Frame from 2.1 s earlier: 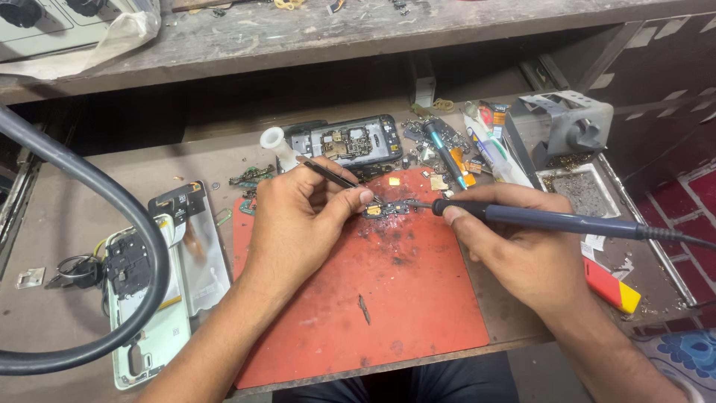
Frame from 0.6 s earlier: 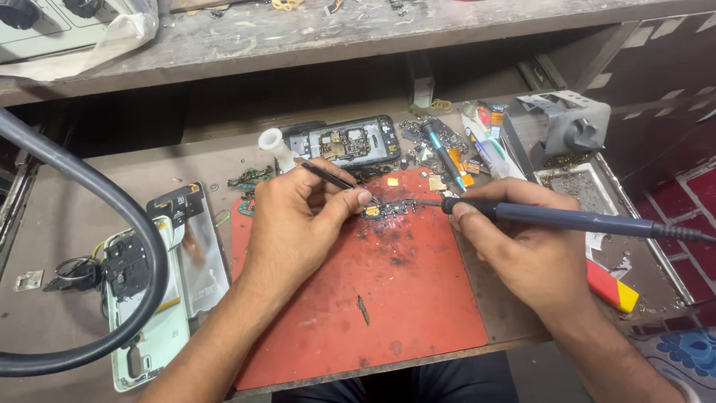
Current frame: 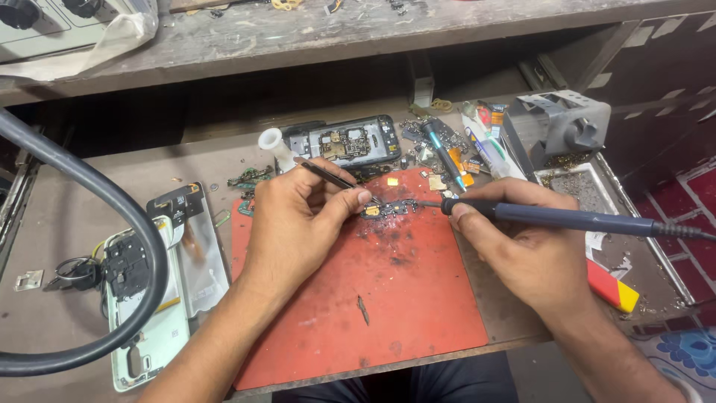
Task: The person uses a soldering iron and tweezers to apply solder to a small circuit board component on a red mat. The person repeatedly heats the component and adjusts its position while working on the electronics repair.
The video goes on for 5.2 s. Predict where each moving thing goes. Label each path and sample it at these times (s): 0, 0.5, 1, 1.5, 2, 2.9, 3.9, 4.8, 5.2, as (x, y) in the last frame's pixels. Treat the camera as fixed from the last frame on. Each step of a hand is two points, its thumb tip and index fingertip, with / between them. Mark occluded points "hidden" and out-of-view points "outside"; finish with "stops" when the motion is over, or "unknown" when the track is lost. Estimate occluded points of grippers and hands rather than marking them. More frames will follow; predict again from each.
blue soldering iron: (554, 217) (554, 216) (553, 217) (553, 217) (556, 224) (547, 224) (500, 229) stops
right hand: (460, 210)/(462, 204) (461, 209)/(461, 203) (460, 209)/(460, 203) (461, 208)/(462, 205) (465, 202)/(466, 194) (458, 212)/(457, 207) (427, 224)/(426, 204) stops

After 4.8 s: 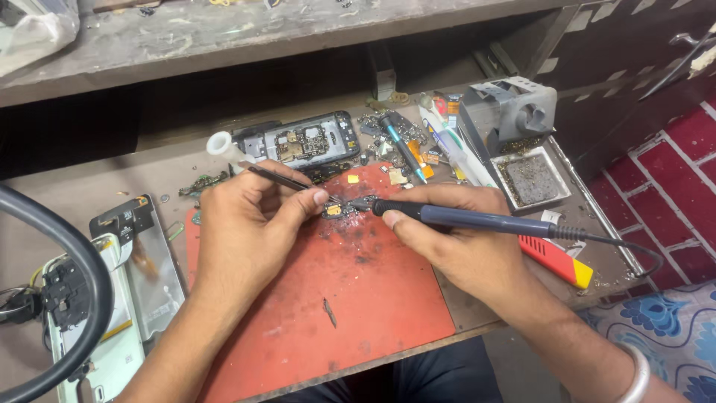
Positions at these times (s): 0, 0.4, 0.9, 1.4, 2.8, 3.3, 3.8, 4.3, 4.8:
blue soldering iron: (464, 219) (462, 217) (463, 217) (461, 217) (462, 215) (462, 215) (469, 213) (475, 214) (477, 212)

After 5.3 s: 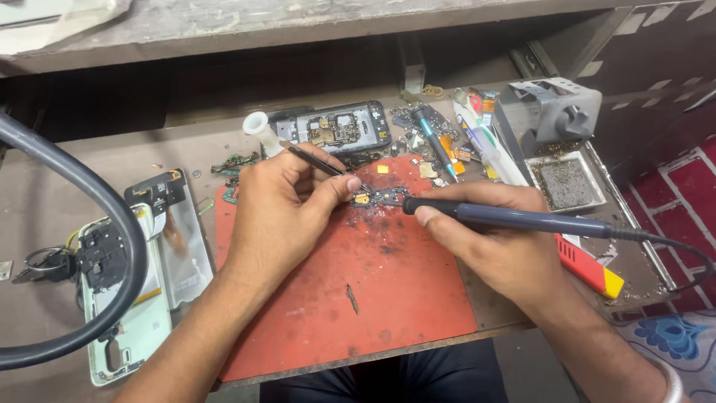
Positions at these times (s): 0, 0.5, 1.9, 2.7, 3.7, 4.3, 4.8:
blue soldering iron: (503, 216) (500, 215) (520, 210) (548, 204) (551, 206) (544, 207) (517, 212)
black tweezers: (324, 167) (325, 167) (323, 167) (353, 179) (339, 135) (305, 112) (270, 163)
small circuit board: (379, 197) (379, 197) (379, 197) (390, 196) hidden (318, 191) (315, 192)
left hand: (350, 178)/(345, 175) (349, 179)/(344, 176) (349, 179)/(342, 176) (376, 191)/(367, 185) (361, 139)/(343, 135) (339, 123)/(326, 112) (294, 181)/(290, 170)
right hand: (427, 216)/(426, 198) (426, 214)/(425, 199) (436, 208)/(434, 198) (465, 180)/(458, 173) (468, 177)/(463, 164) (463, 184)/(457, 173) (442, 207)/(435, 195)

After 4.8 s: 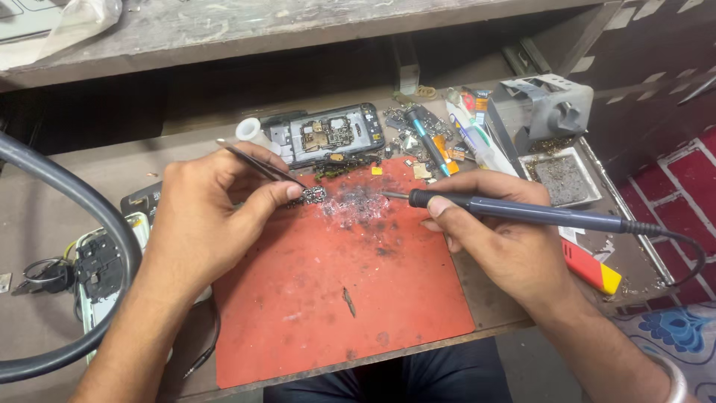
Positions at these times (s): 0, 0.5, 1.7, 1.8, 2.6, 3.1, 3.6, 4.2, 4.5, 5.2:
blue soldering iron: (515, 210) (514, 211) (537, 207) (537, 207) (504, 217) (506, 218) (502, 216) stops
black tweezers: (265, 168) (271, 167) (362, 170) (360, 169) (334, 178) (327, 174) stops
small circuit board: (311, 196) (312, 196) (381, 206) stops
left hand: (290, 185)/(286, 175) (294, 182)/(290, 173) (387, 186)/(375, 181) (386, 189)/(376, 181) (353, 190)/(342, 185) (349, 189)/(341, 182) stops
right hand: (439, 207)/(432, 195) (439, 208)/(432, 195) (457, 187)/(450, 174) (456, 185)/(449, 175) (426, 219)/(426, 205) stops

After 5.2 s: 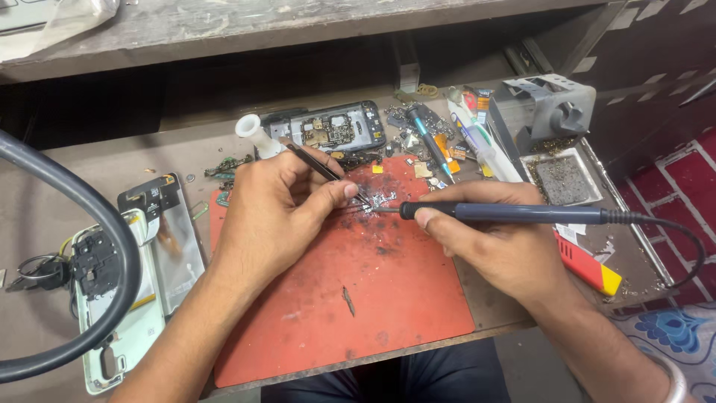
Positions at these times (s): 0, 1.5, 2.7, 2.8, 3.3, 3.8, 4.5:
right hand: (426, 218)/(424, 207) (419, 219)/(418, 206) (423, 220)/(422, 207) (423, 218)/(420, 206) (432, 216)/(429, 204) (435, 211)/(429, 194) (429, 216)/(426, 200)

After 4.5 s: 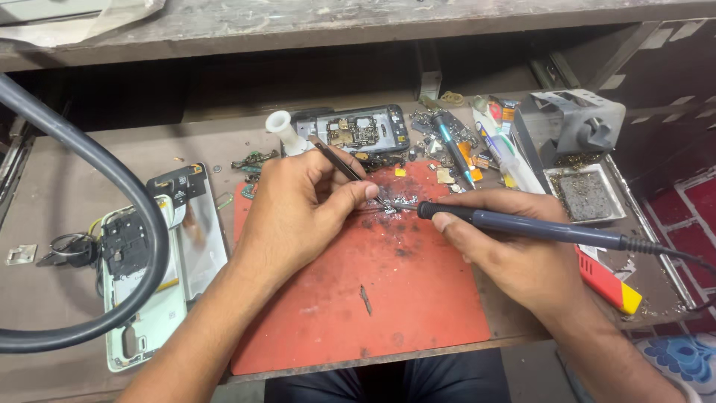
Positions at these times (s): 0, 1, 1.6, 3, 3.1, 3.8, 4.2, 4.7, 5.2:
blue soldering iron: (519, 224) (518, 223) (515, 221) (517, 221) (526, 220) (541, 225) (535, 223) (532, 222) (528, 224)
right hand: (445, 223)/(442, 207) (444, 221)/(440, 205) (441, 218)/(439, 203) (444, 217)/(440, 203) (450, 212)/(444, 199) (462, 205)/(456, 194) (457, 212)/(451, 202) (453, 212)/(449, 203) (452, 216)/(449, 202)

